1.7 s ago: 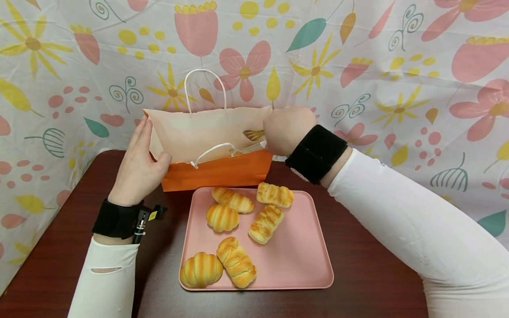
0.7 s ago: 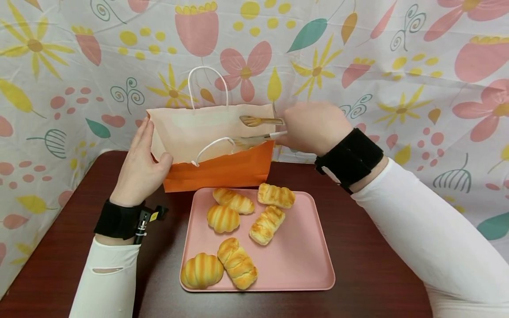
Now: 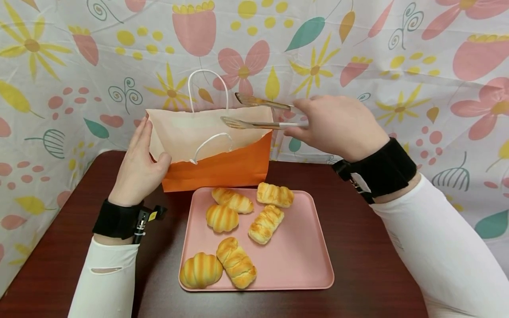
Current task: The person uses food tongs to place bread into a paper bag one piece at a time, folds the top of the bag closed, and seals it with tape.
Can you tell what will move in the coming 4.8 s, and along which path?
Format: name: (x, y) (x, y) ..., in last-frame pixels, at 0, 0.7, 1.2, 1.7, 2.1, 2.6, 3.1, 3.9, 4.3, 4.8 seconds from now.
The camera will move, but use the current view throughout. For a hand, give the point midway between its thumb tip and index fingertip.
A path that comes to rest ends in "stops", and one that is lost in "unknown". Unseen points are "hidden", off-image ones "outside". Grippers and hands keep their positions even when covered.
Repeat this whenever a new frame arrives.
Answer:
metal food tongs with white grips: (282, 116) (305, 123) (327, 146) (338, 173) (338, 194) (336, 208) (329, 214) (324, 212) stops
right hand: (301, 123) (322, 128) (346, 153) (356, 181) (354, 201) (350, 214) (346, 219) (340, 220) (336, 215) (338, 216)

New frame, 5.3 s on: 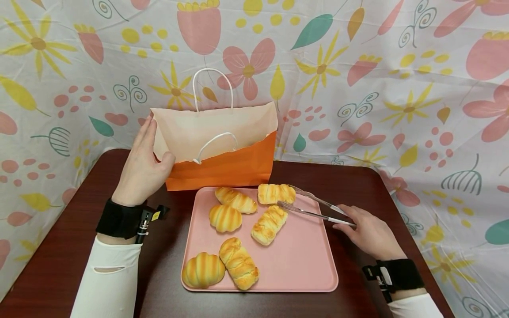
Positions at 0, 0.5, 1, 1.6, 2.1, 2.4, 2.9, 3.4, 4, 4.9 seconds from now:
metal food tongs with white grips: (327, 211) (328, 212) (329, 213) (332, 212) (337, 208) (341, 205) (348, 199) (353, 193) (357, 184) (349, 159)
short ridged rectangular bread: (277, 194) (278, 194) (279, 194) (282, 192) (286, 186) (288, 181) (292, 173) (294, 167) (294, 157) (278, 128)
right hand: (343, 217) (344, 218) (347, 219) (350, 218) (355, 215) (359, 213) (367, 208) (370, 204) (376, 195) (371, 171)

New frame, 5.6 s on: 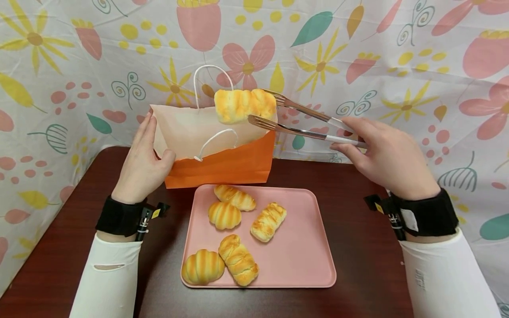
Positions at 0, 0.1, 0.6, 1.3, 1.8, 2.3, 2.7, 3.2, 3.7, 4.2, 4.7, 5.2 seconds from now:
metal food tongs with white grips: (326, 128) (320, 125) (300, 120) (276, 111) (262, 113) (252, 118) (245, 121) (240, 125) (235, 131) (234, 136) (235, 133) (241, 124)
short ridged rectangular bread: (245, 105) (239, 105) (218, 106) (197, 107) (191, 119) (187, 128) (188, 135) (186, 139) (187, 145) (191, 150) (199, 153) (199, 153)
right hand: (347, 135) (341, 132) (319, 124) (296, 115) (284, 120) (271, 122) (264, 125) (261, 132) (256, 135) (258, 137) (255, 136) (260, 129)

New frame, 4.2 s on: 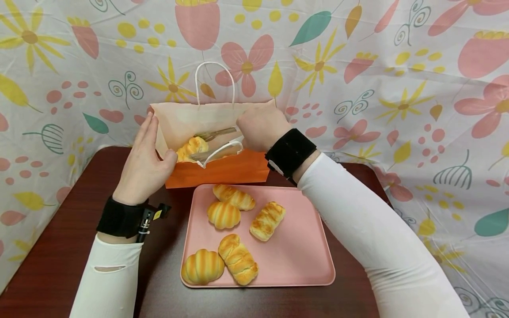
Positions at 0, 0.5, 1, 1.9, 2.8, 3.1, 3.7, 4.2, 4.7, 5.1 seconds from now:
metal food tongs with white grips: (234, 135) (234, 132) (241, 124) (282, 107) (339, 147) (345, 169) (328, 205) (324, 228) (324, 236) (322, 232)
right hand: (258, 136) (254, 136) (260, 129) (301, 112) (359, 155) (362, 177) (345, 211) (341, 233) (343, 240) (341, 236)

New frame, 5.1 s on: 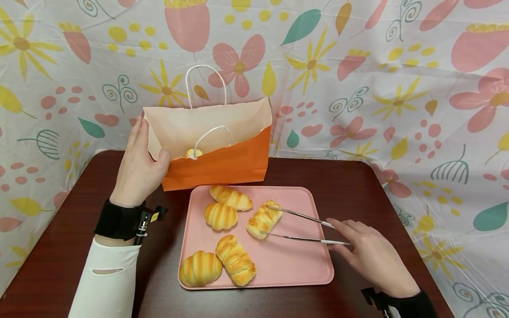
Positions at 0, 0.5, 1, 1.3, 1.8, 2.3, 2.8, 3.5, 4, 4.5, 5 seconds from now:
metal food tongs with white grips: (318, 231) (321, 222) (335, 210) (335, 197) (323, 183) (311, 180) (314, 191) (318, 196) (323, 199) (328, 198) (334, 194)
golden braided rectangular bread: (264, 219) (269, 206) (269, 207) (269, 207) (269, 207) (269, 207) (267, 206) (267, 206) (271, 206) (277, 203) (280, 197)
right hand: (337, 234) (338, 227) (352, 212) (351, 197) (338, 181) (327, 177) (330, 191) (332, 197) (337, 199) (343, 199) (348, 195)

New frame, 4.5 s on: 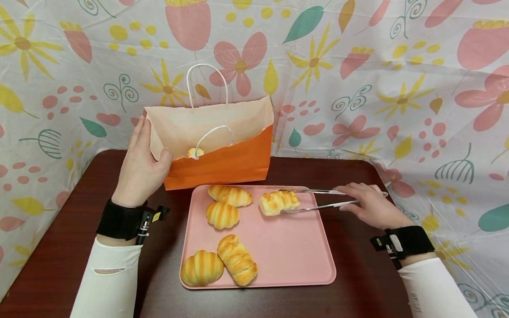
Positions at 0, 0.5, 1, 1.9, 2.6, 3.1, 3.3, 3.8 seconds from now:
metal food tongs with white grips: (331, 198) (336, 194) (340, 185) (350, 149) (340, 114) (316, 104) (306, 103) (284, 106)
golden braided rectangular bread: (279, 202) (282, 197) (284, 186) (282, 148) (264, 112) (244, 114) (235, 119) (224, 130)
right hand: (345, 199) (351, 194) (355, 185) (368, 152) (360, 116) (336, 104) (324, 102) (303, 106)

